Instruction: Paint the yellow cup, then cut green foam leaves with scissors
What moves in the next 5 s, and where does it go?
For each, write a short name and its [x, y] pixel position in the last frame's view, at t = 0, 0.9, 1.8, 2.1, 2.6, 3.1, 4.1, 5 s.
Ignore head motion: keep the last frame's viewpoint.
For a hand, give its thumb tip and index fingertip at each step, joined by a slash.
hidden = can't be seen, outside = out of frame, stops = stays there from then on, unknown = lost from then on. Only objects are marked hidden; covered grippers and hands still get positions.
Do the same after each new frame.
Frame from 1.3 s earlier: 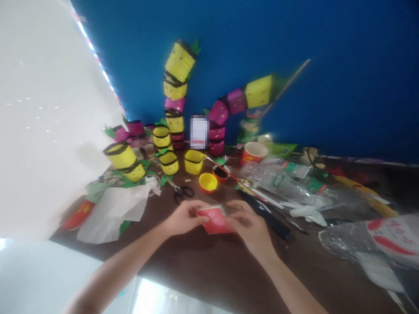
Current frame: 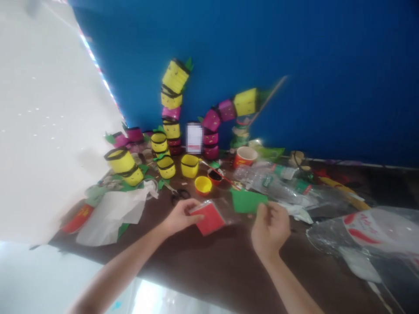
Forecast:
red paper packet in clear wrap: [209, 218] [262, 211] stops
green square sheet: [248, 201] [208, 220] [209, 218] [212, 218] [214, 215] [216, 212] [214, 209] [213, 210]
white marker pen: hidden hidden hidden hidden [237, 199] [246, 214] [232, 215] [230, 216]
left hand: [206, 217]/[204, 212] [241, 165]/[244, 166] [217, 258]/[219, 233] [221, 259]/[224, 230] [214, 249]/[213, 230] [208, 239]/[210, 227] [206, 230]/[208, 227] [205, 228]/[205, 228]
right hand: [261, 205]/[262, 203] [222, 233]/[210, 231] [252, 195]/[250, 195] [254, 185]/[253, 185] [241, 189]/[238, 186] [228, 202]/[225, 203] [213, 210]/[226, 222] [211, 209]/[221, 222]

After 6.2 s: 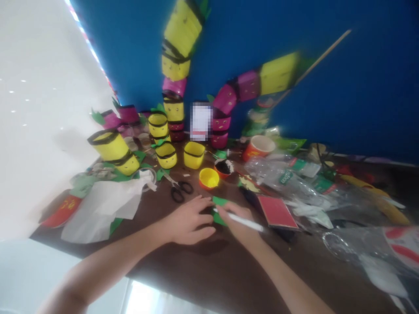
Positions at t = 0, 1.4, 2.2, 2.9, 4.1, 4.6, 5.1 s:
white marker pen: [241, 221] [248, 219] [243, 221] [250, 221] [255, 217] stops
left hand: [213, 231]/[212, 226] [213, 232]/[212, 226] [213, 233]/[213, 226] [212, 233]/[211, 226] [216, 237]/[226, 221] [216, 240]/[226, 222] [219, 244]/[223, 221]
right hand: [218, 206]/[220, 215] [226, 203]/[228, 216] [221, 207]/[221, 214] [228, 204]/[233, 219] [233, 201]/[237, 213] [236, 203]/[239, 217] [236, 201]/[235, 211]

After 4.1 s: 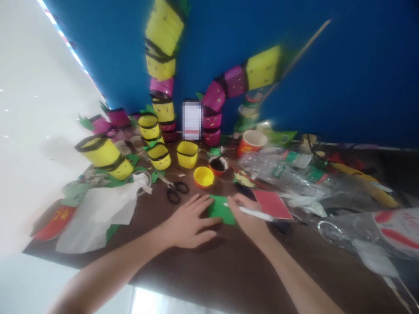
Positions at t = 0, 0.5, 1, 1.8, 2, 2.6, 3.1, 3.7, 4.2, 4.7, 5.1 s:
green square sheet: [221, 209] [221, 209] [219, 208] [219, 208] [220, 208] [217, 208] [217, 208] [218, 208] [218, 208] [212, 228] [213, 240]
white marker pen: [251, 212] [254, 213] [255, 214] [253, 215] [253, 216] [249, 218] [247, 221] [249, 222] [251, 217] [275, 242] [260, 225]
left hand: [213, 235]/[223, 218] [213, 238]/[222, 219] [216, 242]/[220, 219] [219, 243]/[222, 219] [223, 244]/[227, 219] [222, 244]/[227, 218] [221, 243]/[226, 218] [221, 242]/[226, 218] [221, 241]/[226, 218] [193, 201]/[199, 203] [207, 225]/[202, 214]
right hand: [229, 197]/[233, 209] [231, 200]/[235, 214] [231, 197]/[231, 208] [231, 197]/[230, 205] [230, 200]/[231, 204] [229, 206]/[230, 209] [228, 207]/[230, 210] [231, 210]/[234, 215] [232, 212]/[240, 220] [246, 203]/[244, 203] [242, 202]/[234, 191]

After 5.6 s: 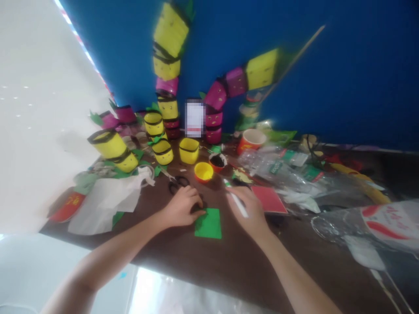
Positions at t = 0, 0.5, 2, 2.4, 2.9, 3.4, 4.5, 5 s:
green square sheet: [208, 223] [209, 204] [213, 240] [213, 238] [211, 234] [206, 231] [197, 210] [169, 186]
white marker pen: [236, 200] [219, 189] stops
black-handled scissors: [175, 181] [175, 181] [177, 179] [176, 177] [176, 174] [173, 185] [193, 178] [205, 174]
small green scrap: [159, 170] [159, 170] [162, 172] [153, 181] [152, 173] [141, 181] [167, 171] [180, 165]
left hand: [205, 213]/[200, 208] [201, 198]/[199, 198] [208, 231]/[215, 232] [206, 227]/[215, 229] [205, 222]/[213, 222] [205, 216]/[209, 216] [191, 192]/[191, 198] [181, 179]/[180, 181]
right hand: [231, 196]/[226, 190] [247, 202]/[241, 202] [189, 182]/[185, 180] [181, 183]/[182, 172] [181, 178]/[180, 168] [186, 191]/[182, 174] [202, 184]/[201, 171] [214, 179]/[214, 167]

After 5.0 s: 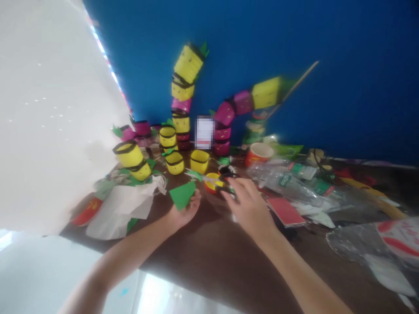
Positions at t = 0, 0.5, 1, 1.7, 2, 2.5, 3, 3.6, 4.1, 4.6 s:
green square sheet: [183, 194] [203, 208] [202, 210] [197, 223] [197, 221] [210, 200] [204, 186] [206, 189] stops
black-handled scissors: [217, 184] [218, 190] [221, 190] [237, 185] [224, 202] [240, 195] [221, 208] stops
left hand: [193, 188]/[192, 191] [193, 185]/[199, 198] [193, 185]/[192, 197] [201, 190]/[187, 189] [199, 189]/[188, 190] [206, 197]/[205, 191] [198, 192]/[199, 185] [199, 194]/[200, 187] stops
right hand: [226, 190]/[225, 178] [228, 197]/[224, 186] [232, 197]/[230, 186] [236, 193]/[238, 187] [202, 219]/[212, 210] [225, 198]/[233, 197] [218, 215]/[219, 226] [218, 216]/[216, 224] stops

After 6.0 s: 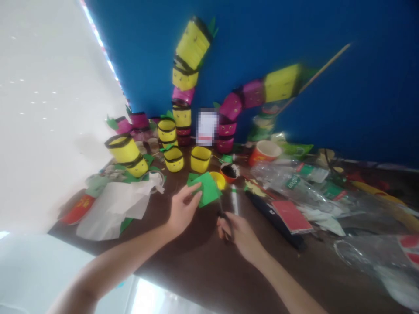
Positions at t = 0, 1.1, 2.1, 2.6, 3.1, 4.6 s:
black-handled scissors: [221, 210] [221, 210] [221, 211] [221, 211] [221, 210] [216, 217]
left hand: [200, 194]/[200, 185] [199, 192]/[200, 185] [197, 191]/[199, 185] [200, 194]/[203, 189] [200, 194]/[202, 190] [195, 186]/[188, 180]
right hand: [218, 217]/[220, 228] [217, 218]/[224, 231] [220, 218]/[223, 232] [220, 217]/[223, 231] [220, 217]/[223, 230] [214, 226]/[225, 239]

